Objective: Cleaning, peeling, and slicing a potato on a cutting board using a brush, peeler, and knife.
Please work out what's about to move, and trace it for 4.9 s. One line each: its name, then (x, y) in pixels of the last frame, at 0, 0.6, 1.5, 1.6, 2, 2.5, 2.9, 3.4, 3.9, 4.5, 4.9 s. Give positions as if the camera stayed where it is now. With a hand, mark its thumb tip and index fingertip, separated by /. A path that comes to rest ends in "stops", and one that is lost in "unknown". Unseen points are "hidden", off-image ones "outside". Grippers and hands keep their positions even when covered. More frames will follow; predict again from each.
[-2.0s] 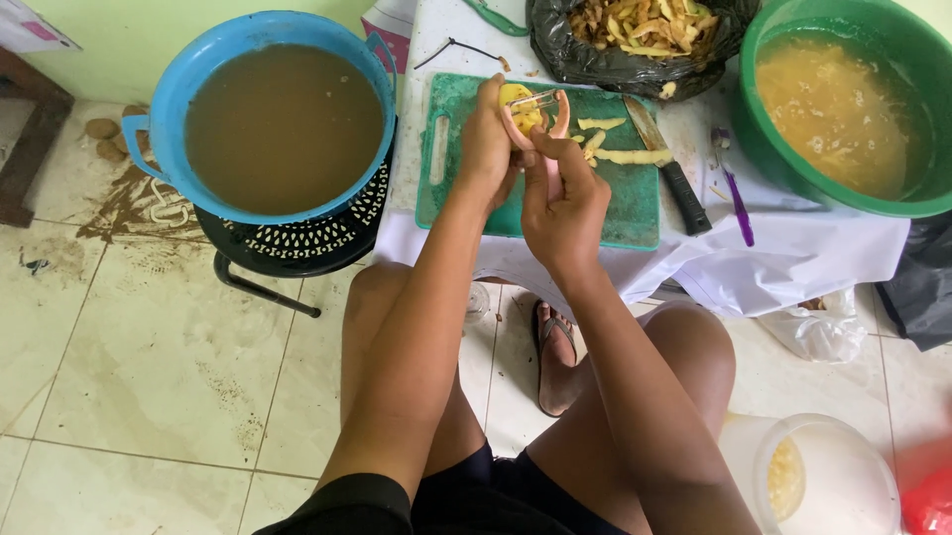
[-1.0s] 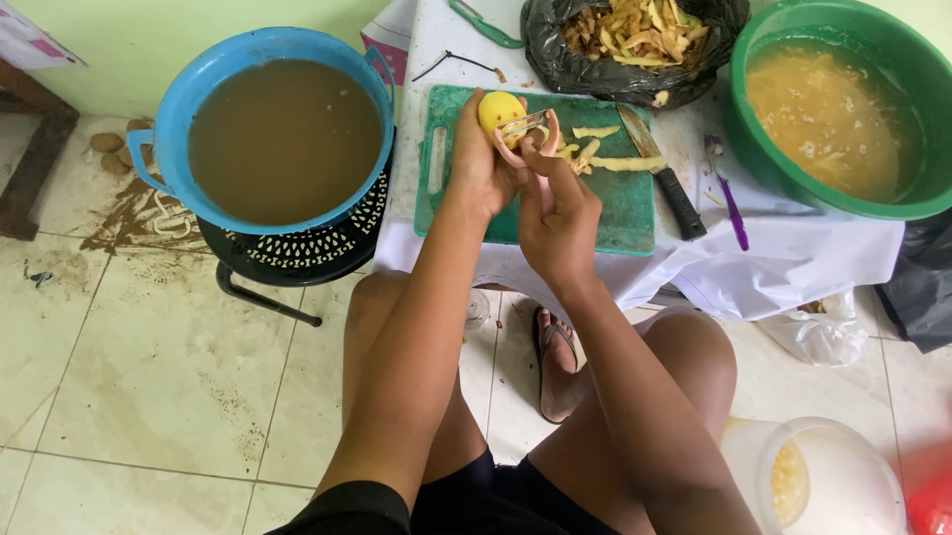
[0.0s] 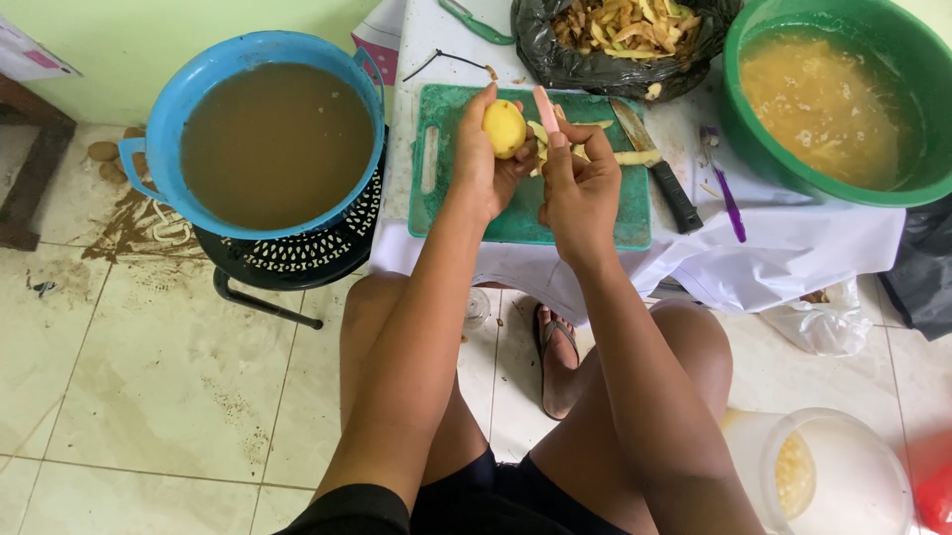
peeled yellow potato: (504, 128) (485, 121) (495, 111) (498, 115) (496, 114) (495, 124) (470, 121) (466, 126) (479, 127) (490, 130) (496, 138)
pink Y-shaped peeler: (549, 119) (567, 164) (593, 137) (588, 139) (577, 156) (562, 164) (584, 127) stops
black-handled knife: (654, 162) (654, 162) (654, 162) (654, 162) (654, 162) (654, 162) (654, 162) (669, 127) hidden outside (549, 4)
left hand: (494, 86)/(519, 110) (527, 125)/(514, 115) (523, 142)/(512, 84) (524, 148)/(514, 88) (509, 142)/(494, 73) (494, 156)/(512, 101) (483, 167)/(484, 104) (487, 141)/(471, 103) (509, 137)/(487, 97) (524, 145)/(493, 100) (518, 147)/(495, 96)
right hand: (558, 135)/(549, 142) (581, 153)/(592, 126) (584, 149)/(581, 139) (582, 151)/(581, 140) (578, 179)/(575, 143) (565, 167)/(582, 135) (614, 152)/(637, 131) (670, 170)/(683, 160) (560, 151)/(547, 120) (522, 172)/(514, 116) (535, 164)/(523, 110)

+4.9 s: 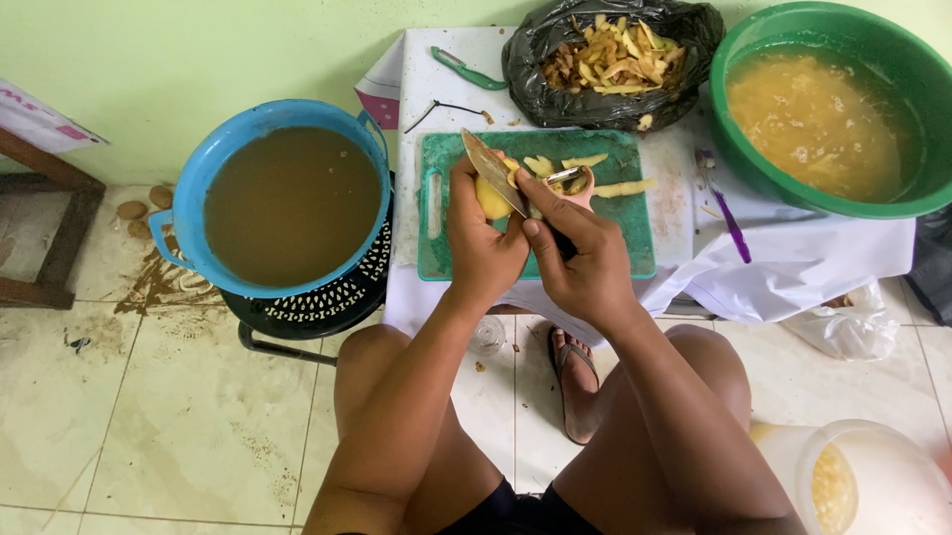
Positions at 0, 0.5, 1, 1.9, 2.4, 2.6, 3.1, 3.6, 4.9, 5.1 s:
black-handled knife: (512, 190) (541, 188) (550, 193) (506, 199) (521, 190) (517, 190) (517, 186) (529, 201) (506, 191) (516, 180)
left hand: (517, 197)/(491, 155) (532, 195)/(503, 154) (514, 193)/(484, 156) (512, 201)/(486, 159) (508, 211)/(489, 162) (507, 211)/(490, 164) (493, 205)/(482, 158) (498, 202)/(484, 154) (503, 208)/(492, 157) (505, 216)/(494, 161)
right hand: (533, 218)/(517, 171) (559, 200)/(531, 163) (566, 189)/(544, 165) (524, 230)/(509, 185) (551, 214)/(519, 181) (549, 213)/(517, 183) (550, 210)/(516, 211) (552, 205)/(514, 206) (531, 222)/(508, 177) (538, 213)/(522, 165)

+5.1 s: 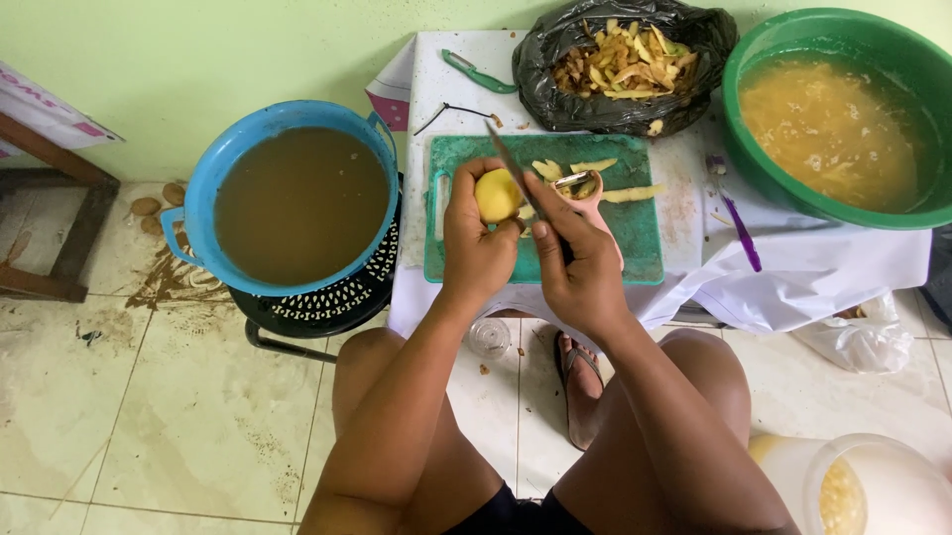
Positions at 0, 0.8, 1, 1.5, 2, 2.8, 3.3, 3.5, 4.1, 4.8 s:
peeled yellow potato: (498, 195) (478, 194) (480, 197) (476, 194) (474, 186) (791, 100) (818, 126) (817, 125) stops
black-handled knife: (522, 184) (568, 171) (555, 168) (535, 181) (613, 170) (627, 194) stops
left hand: (511, 219)/(501, 165) (454, 165)/(495, 184) (461, 172)/(498, 172) (463, 159)/(481, 172) (446, 159)/(493, 171) (535, 193)/(550, 183) (523, 184)/(540, 170) (521, 184)/(540, 169) (527, 180)/(530, 163) (651, 168)/(635, 145)
right hand: (544, 217)/(529, 169) (585, 196)/(570, 184) (571, 200)/(560, 178) (547, 213)/(552, 182) (622, 215)/(632, 169) (757, 110)/(807, 51) (800, 116)/(800, 127) (805, 93)/(816, 115) (810, 104)/(811, 119) (787, 133)/(853, 67)

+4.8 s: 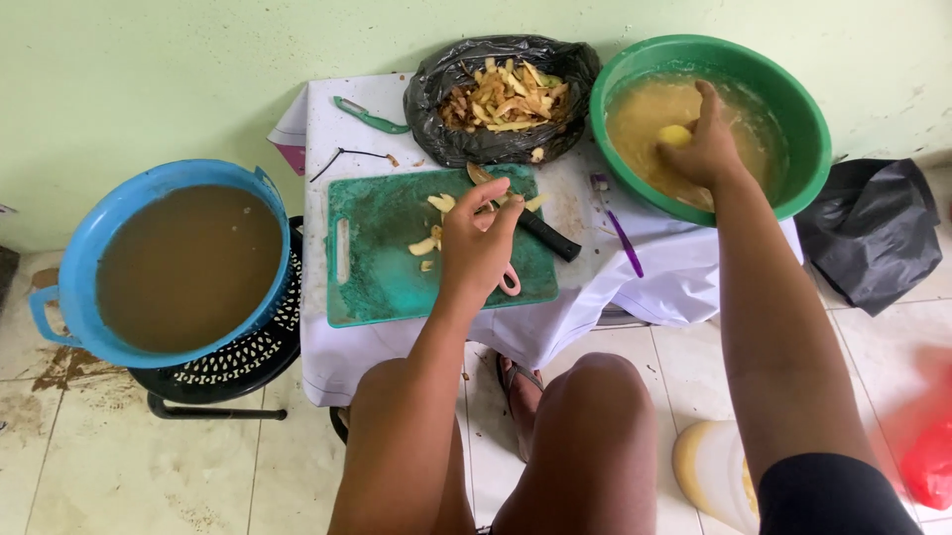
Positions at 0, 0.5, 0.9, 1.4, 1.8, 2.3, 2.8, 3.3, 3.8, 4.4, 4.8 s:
peeled yellow potato: (675, 137) (678, 137) (680, 138) (682, 122) (705, 112) (434, 188) (365, 225) (384, 224) (375, 220) (367, 222) (376, 222)
pink Y-shaped peeler: (506, 273) (506, 273) (506, 273) (506, 273) (506, 273) (506, 273) (506, 273) (506, 273) (467, 231) (433, 184) (403, 177)
black-handled knife: (528, 218) (528, 218) (528, 218) (528, 218) (528, 218) (528, 218) (513, 206) (562, 215) (462, 193) stops
left hand: (516, 199)/(506, 177) (538, 173)/(529, 157) (459, 165)/(453, 147) (385, 167)/(391, 157) (384, 172)/(385, 162) (416, 176)/(426, 173) (357, 202)/(362, 205) (367, 207)/(382, 205) (381, 211)/(367, 197) (363, 219)/(356, 193) (378, 222)/(369, 188)
right hand: (658, 147)/(699, 86) (669, 127)/(676, 152) (655, 146)/(660, 142) (657, 127)/(682, 107) (677, 123)/(715, 103) (422, 205)/(443, 163) (538, 236)/(543, 216) (591, 259)/(606, 242) (489, 264)/(502, 249) (471, 198)/(468, 179) (441, 179)/(427, 162)

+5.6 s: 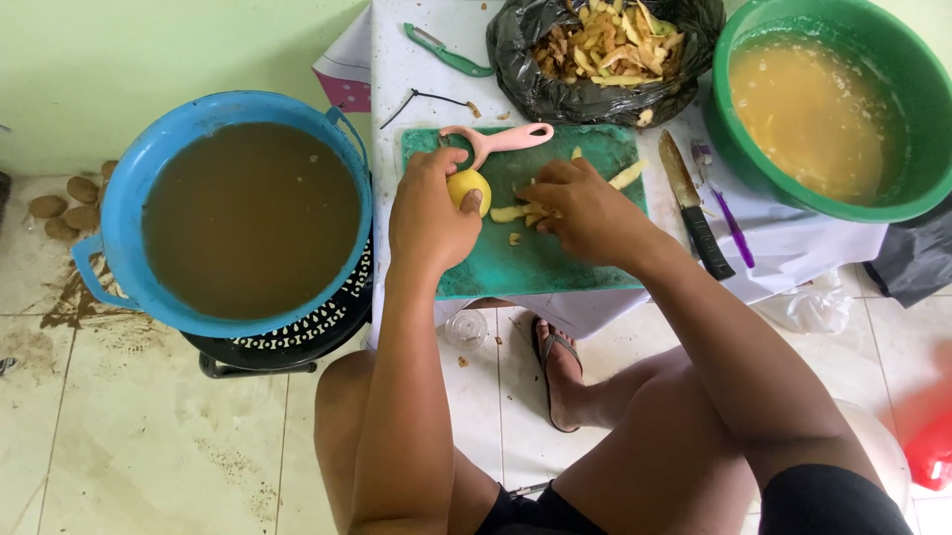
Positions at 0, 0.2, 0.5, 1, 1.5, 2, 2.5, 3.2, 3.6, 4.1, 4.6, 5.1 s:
handful of potato peels: (544, 210) (544, 208) (567, 172) (628, 17) hidden hidden hidden hidden hidden hidden hidden hidden
bunch of long potato peel strips: (510, 214) (510, 214) (510, 214) (510, 214) (510, 214) (510, 214) (550, 208) (567, 192) (628, 12) hidden hidden hidden
right hand: (538, 229)/(521, 198) (536, 216)/(529, 205) (556, 188)/(552, 177) (618, 15)/outside (632, 170)/(646, 154) (588, 157)/(593, 153) (538, 220)/(538, 190) (562, 201)/(564, 186) (616, 15)/outside (549, 191)/(543, 170) (565, 220)/(555, 218) (569, 248)/(568, 243)

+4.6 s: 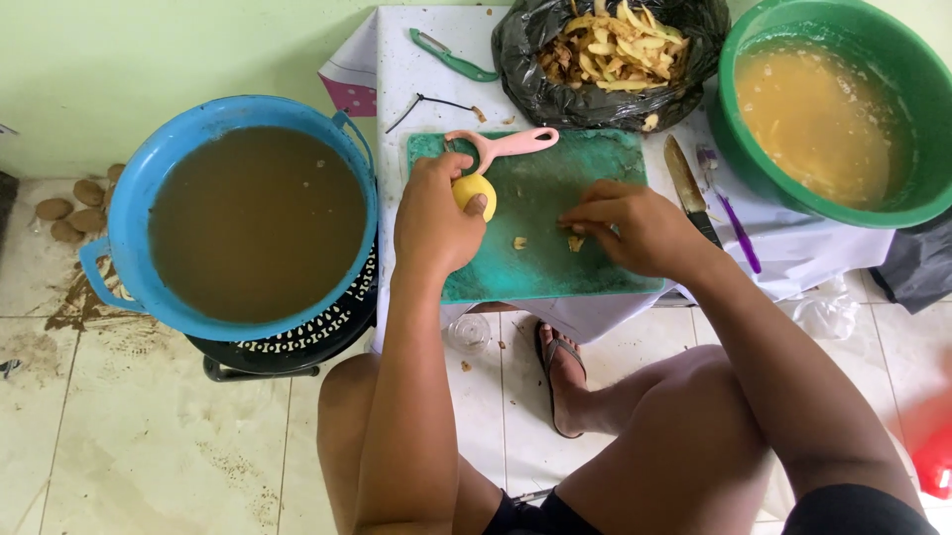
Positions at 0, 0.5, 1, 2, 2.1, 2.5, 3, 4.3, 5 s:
peeled yellow potato: (474, 196) (475, 197) (475, 194) (475, 194) (475, 195) (472, 196) (479, 193) (517, 209) (539, 231)
black-handled knife: (692, 201) (692, 201) (692, 201) (692, 201) (692, 201) (692, 201) hidden (697, 208) (593, 261)
small potato peel scraps: (576, 239) (579, 250) (640, 91) hidden hidden hidden hidden hidden hidden
tiny potato peel piece: (521, 242) (521, 242) (521, 242) (521, 242) (518, 243) (519, 243) (629, 57) hidden hidden
left hand: (479, 198)/(466, 165) (478, 199)/(465, 167) (479, 198)/(471, 162) (478, 197)/(467, 165) (477, 195)/(466, 164) (477, 198)/(462, 166) (491, 206)/(473, 176) (517, 221)/(499, 187) (542, 257)/(527, 207)
right hand: (571, 225)/(561, 222) (575, 252)/(574, 248) (641, 92)/(638, 95) (522, 243)/(513, 221) (519, 247)/(510, 232) (523, 246)/(525, 244) (633, 61)/(623, 62) (699, 247)/(715, 221) (606, 306)/(606, 264)

